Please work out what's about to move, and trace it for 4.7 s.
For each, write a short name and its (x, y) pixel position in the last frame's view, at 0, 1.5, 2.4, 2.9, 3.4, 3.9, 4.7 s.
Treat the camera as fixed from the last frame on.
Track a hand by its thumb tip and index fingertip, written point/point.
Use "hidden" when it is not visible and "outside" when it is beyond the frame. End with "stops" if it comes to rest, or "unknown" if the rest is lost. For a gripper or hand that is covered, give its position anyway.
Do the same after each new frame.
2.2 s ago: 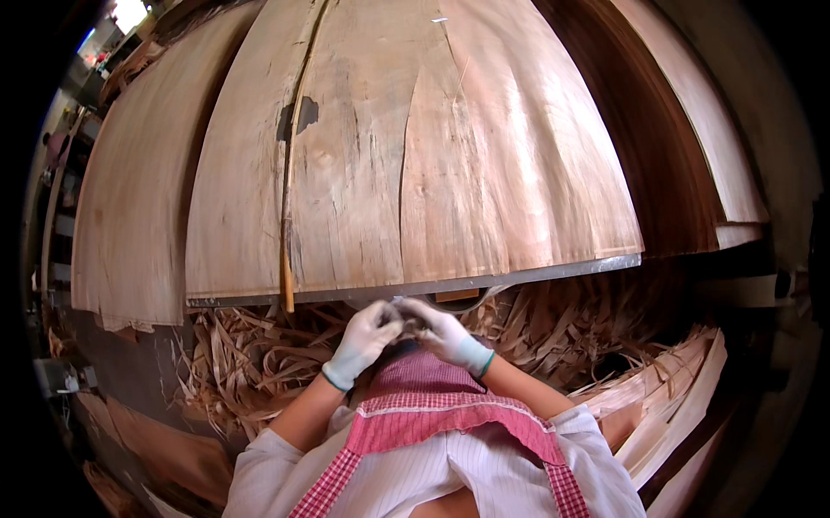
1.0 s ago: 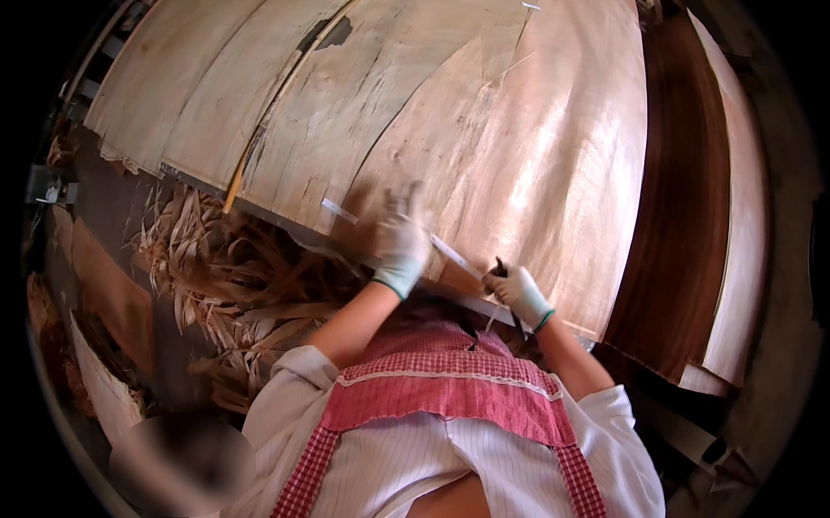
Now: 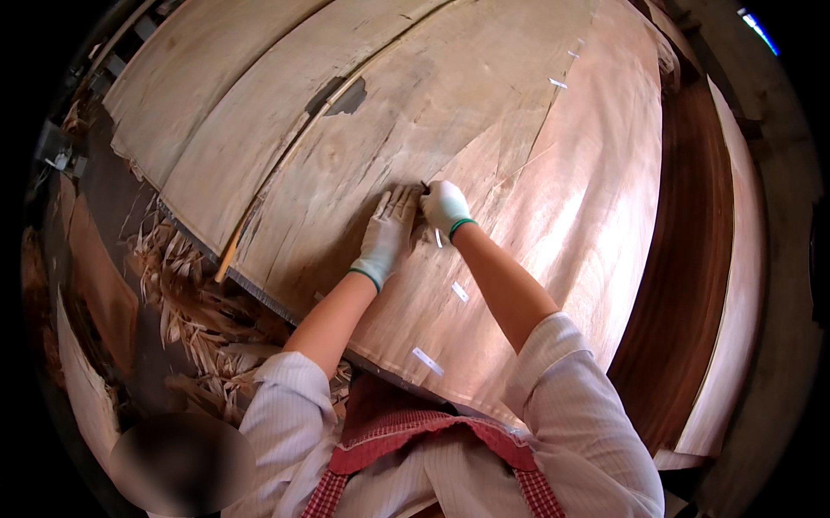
small black knife: (425, 189) (532, 131) (565, 431) (576, 426) (607, 387) (550, 387) (473, 378)
long pinkish veneer sheet: (590, 188) (590, 188) (566, 235) (576, 213) (593, 224) (616, 86) (555, 138)
ragged split veneer offcut: hidden hidden hidden hidden (588, 356) (565, 261) (575, 254)
left hand: (416, 224)/(409, 191) (491, 142)/(502, 127) (445, 355)/(454, 340) (494, 419)/(507, 390) (573, 354)/(565, 348) unknown
right hand: (418, 199)/(423, 199) (523, 140)/(526, 145) (558, 423)/(561, 427) (570, 424)/(574, 421) (588, 387)/(597, 377) (541, 387)/(542, 383) (470, 380)/(480, 368)

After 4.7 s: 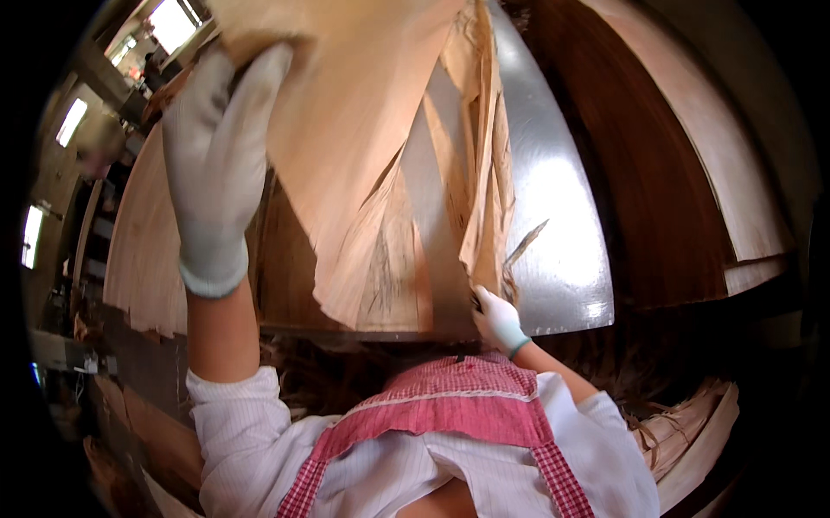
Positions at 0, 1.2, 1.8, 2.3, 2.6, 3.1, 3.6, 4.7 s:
small black knife: (477, 304) hidden (436, 302) (413, 300) (409, 305) hidden hidden hidden
long pinkish veneer sheet: (357, 104) (380, 99) (372, 131) (381, 123) (385, 120) (397, 96) (443, 122) (544, 169)
ragged split veneer offcut: (480, 162) (464, 164) (462, 183) (466, 198) (460, 193) (579, 202) (657, 243) (701, 358)
left hand: (275, 54)/(289, 42) outside outside (282, 8)/outside outside (340, 71)/(356, 64) (416, 182)/(428, 172) (581, 313)/(585, 291)
right hand: (475, 306)/(478, 293) (423, 300)/(431, 294) (441, 310)/(445, 273) (406, 318)/(423, 303) (409, 315)/(420, 306) (652, 360)/(659, 355) (734, 487)/(733, 491) (776, 408)/(788, 400)

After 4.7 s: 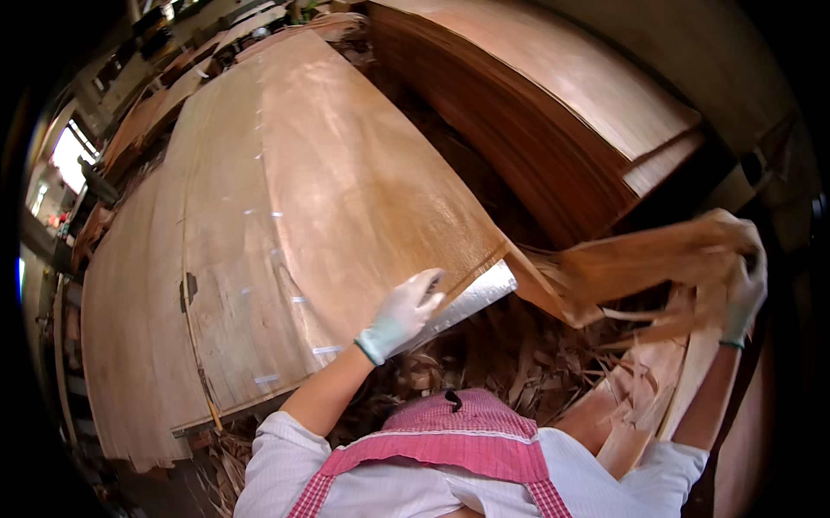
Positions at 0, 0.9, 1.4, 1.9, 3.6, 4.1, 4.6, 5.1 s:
small black knife: hidden hidden hidden hidden hidden outside (433, 497) outside
long pinkish veneer sheet: (363, 188) (343, 199) (351, 204) stops
ragged split veneer offcut: (616, 265) (618, 356) (614, 398) (596, 489) (432, 400) stops
long thin bamboo stick: (184, 272) (184, 272) (184, 272) (184, 272) (184, 272) (184, 272) (184, 272) (194, 226)
wide tan veneer sheet: (680, 374) (680, 374) (680, 374) (680, 374) (630, 496) stops
left hand: (441, 294)/(438, 273) (492, 310)/(493, 270) (586, 383)/(606, 371) (493, 412)/(505, 406) outside outside (220, 394)/(206, 383) (236, 352)/(240, 351)

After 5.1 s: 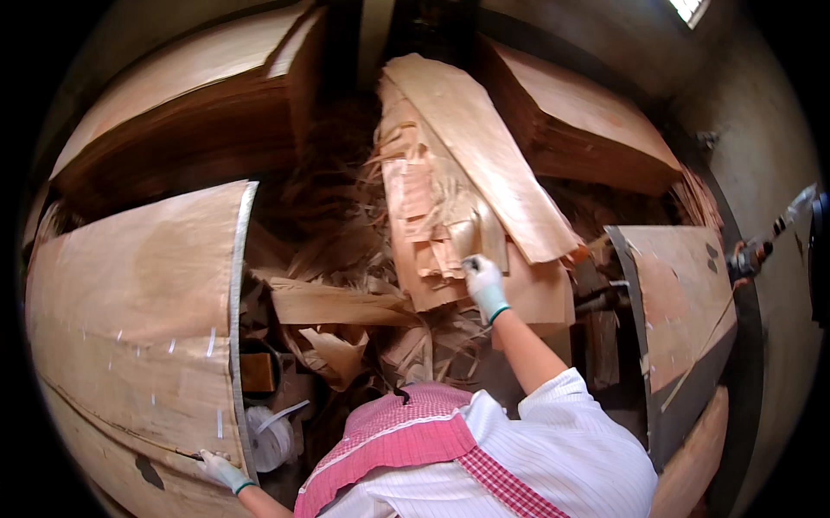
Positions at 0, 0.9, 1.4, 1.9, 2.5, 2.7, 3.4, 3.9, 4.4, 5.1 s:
small black knife: (469, 264) (628, 149) hidden hidden hidden hidden hidden hidden hidden hidden
long thin bamboo stick: (104, 427) (105, 346) (116, 322) stops
wide tan veneer sheet: (480, 149) (534, 140) (522, 237) (440, 302) outside outside outside hidden (150, 473) (163, 473)
left hand: (199, 448)/(202, 447) (243, 346)/(239, 337) (432, 180)/(447, 202) (333, 167)/(355, 159) unknown
right hand: (467, 264)/(466, 262) (608, 143)/(609, 144) (711, 385)/(717, 371) (593, 264)/(594, 262) (484, 402)/(473, 398) (420, 495)/(404, 502) outside outside outside unknown

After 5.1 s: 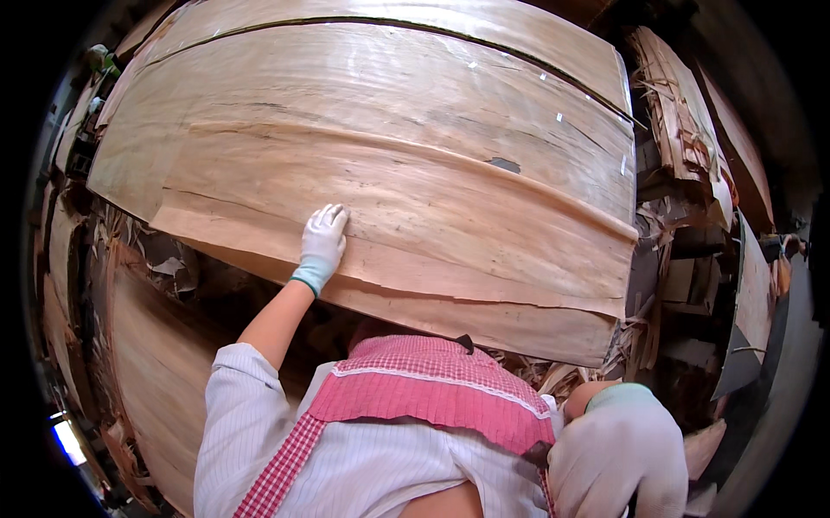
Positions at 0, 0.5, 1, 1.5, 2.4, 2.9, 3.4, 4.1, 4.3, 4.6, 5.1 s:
small black knife: hidden (512, 283) (548, 252) (593, 109) (671, 255) (551, 287) (499, 298) (492, 308) (487, 302) (484, 306) (496, 299)
wide tan veneer sheet: (409, 227) (373, 214) (356, 198) (379, 178) (332, 93) (423, 154) (425, 172) (439, 193) (445, 189) (444, 189) (425, 175)
left hand: (343, 233)/(347, 214) (299, 205)/(289, 196) (253, 201)/(259, 212) (231, 103)/(232, 106) (156, 134)/(162, 126) (206, 186)/(197, 171) (228, 217)/(218, 205) (238, 223)/(230, 213) (242, 237)/(236, 205) (241, 227)/(242, 204) (235, 227)/(233, 223)
right hand: outside (508, 287)/(516, 268) (550, 257)/(550, 243) (586, 102)/(592, 97) (664, 249)/(667, 230) (548, 291)/(553, 276) (498, 304)/(503, 295) (490, 317)/(496, 309) (487, 311)/(492, 305) (485, 317)/(491, 309) (496, 307)/(497, 300)

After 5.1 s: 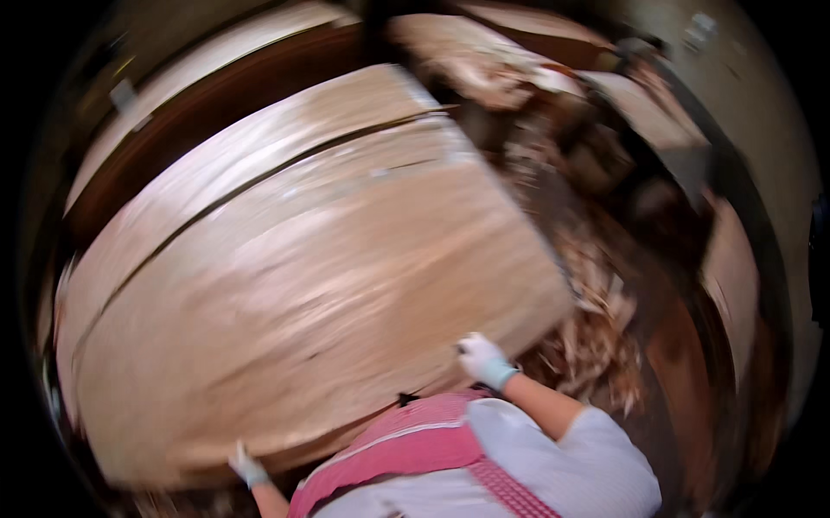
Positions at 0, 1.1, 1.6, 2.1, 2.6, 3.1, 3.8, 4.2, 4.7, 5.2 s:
small black knife: (462, 348) (368, 348) (370, 351) (381, 353) (479, 358) (458, 261) (422, 122) (422, 172) (496, 306) hidden
wide tan veneer sheet: (337, 304) (248, 348) (259, 356) (275, 353) (319, 331) (267, 430) (262, 298) (262, 310) (323, 267) (279, 297)
left hand: (240, 440)/(236, 437) (196, 356)/(173, 348) (217, 438)/(216, 439) (252, 446)/(257, 447) (224, 443)/(216, 437) (109, 444)/(103, 433) (162, 257)/(160, 252) (249, 409)/(251, 409) (230, 382)/(233, 385) (204, 333)/(195, 336)
right hand: (466, 354)/(464, 348) (376, 351)/(356, 341) (378, 354)/(356, 342) (387, 357)/(367, 345) (488, 366)/(476, 352) (555, 256)/(549, 236) (422, 125)/(417, 118) (414, 177)/(412, 169) (494, 262)/(493, 272) (506, 232)/(504, 239)

